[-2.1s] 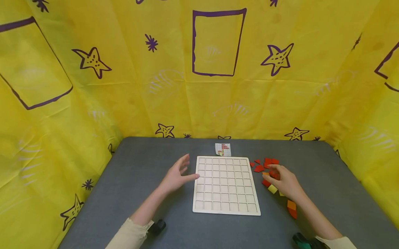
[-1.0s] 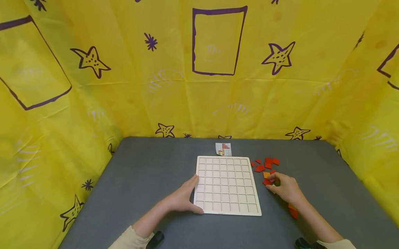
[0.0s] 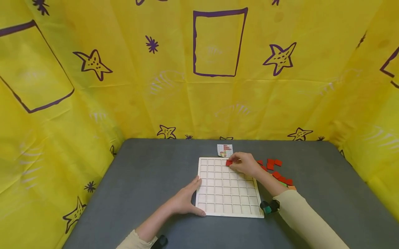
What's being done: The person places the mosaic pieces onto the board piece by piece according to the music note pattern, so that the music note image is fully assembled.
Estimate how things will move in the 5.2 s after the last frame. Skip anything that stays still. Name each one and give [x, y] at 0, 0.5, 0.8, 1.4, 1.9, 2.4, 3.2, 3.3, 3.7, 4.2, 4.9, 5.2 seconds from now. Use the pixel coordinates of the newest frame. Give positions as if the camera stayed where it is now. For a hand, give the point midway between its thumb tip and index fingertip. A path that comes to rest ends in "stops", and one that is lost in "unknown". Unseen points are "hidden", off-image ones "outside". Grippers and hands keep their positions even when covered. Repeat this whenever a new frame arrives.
red triangle tile: [260, 171] [260, 171] [260, 171] [260, 171] [261, 171] [261, 171] [237, 162] [234, 162] [232, 162] stops
right hand: [228, 165] [224, 164] [227, 161] [261, 164] [258, 173] [259, 173] [235, 164] [232, 164] [230, 164] [231, 163] [262, 164] [267, 170]

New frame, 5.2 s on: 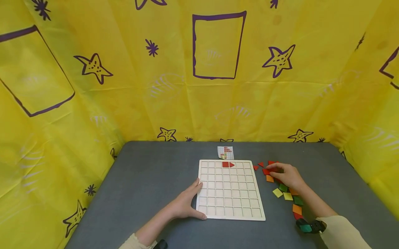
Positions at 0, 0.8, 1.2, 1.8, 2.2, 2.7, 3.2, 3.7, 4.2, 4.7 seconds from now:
red square tile: [266, 172] [264, 170] [256, 166] [230, 171] [225, 171] stops
red square tile: [277, 177] [277, 177] [277, 177] [277, 177] [277, 177] [277, 177] [277, 177] [277, 177] [277, 177] [267, 172]
right hand: [267, 172] [264, 172] [256, 169] [230, 174] [224, 174] [231, 170] [263, 169] [278, 177] [278, 181] [268, 175]

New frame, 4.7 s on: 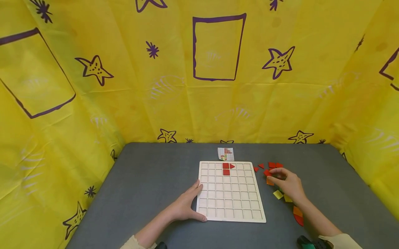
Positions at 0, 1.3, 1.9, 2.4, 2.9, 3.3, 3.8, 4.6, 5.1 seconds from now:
red square tile: [267, 173] [233, 173] stops
red triangle tile: [262, 165] [262, 165] [262, 165] [262, 165] [262, 165] [261, 165] [261, 165] [248, 167] [242, 172]
right hand: [268, 176] [233, 176] [238, 172] [259, 166] [261, 166] [261, 167] [261, 167] [247, 169] [240, 173]

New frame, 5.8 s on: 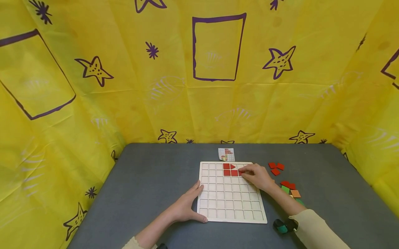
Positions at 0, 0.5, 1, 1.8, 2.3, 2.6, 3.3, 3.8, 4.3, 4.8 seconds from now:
red square tile: [275, 172] [275, 171] [275, 171] [253, 171] [229, 181] stops
red square tile: [281, 167] [281, 167] [281, 167] [281, 167] [281, 167] [281, 167] [281, 167] [281, 167] [281, 167] [260, 168]
right hand: [239, 174] [252, 169] [275, 174] [253, 173] [229, 183] [226, 182] [246, 172] [278, 166] [279, 168] [259, 169]

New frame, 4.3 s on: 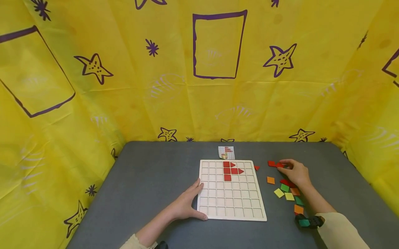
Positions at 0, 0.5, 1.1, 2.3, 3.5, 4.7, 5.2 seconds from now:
red square tile: [281, 165] [260, 166] [235, 178] stops
red square tile: [271, 163] [271, 163] [271, 163] [271, 163] [250, 173] [243, 178] [243, 178]
right hand: [279, 167] [259, 167] [233, 181] [272, 165] [250, 175] [253, 169] [257, 169]

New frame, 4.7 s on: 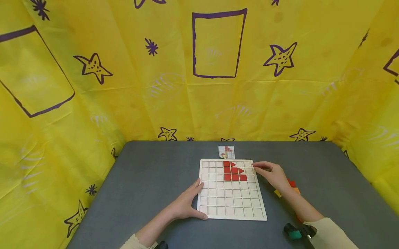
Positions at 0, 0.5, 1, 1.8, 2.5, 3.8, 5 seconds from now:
red triangle tile: hidden [257, 167] [257, 167] [254, 173] [250, 177] [249, 178] hidden
orange square tile: [271, 180] [271, 180] hidden hidden hidden [269, 181] [236, 184]
right hand: [253, 168] [257, 169] [257, 169] [252, 176] [248, 180] [271, 182] [237, 188]

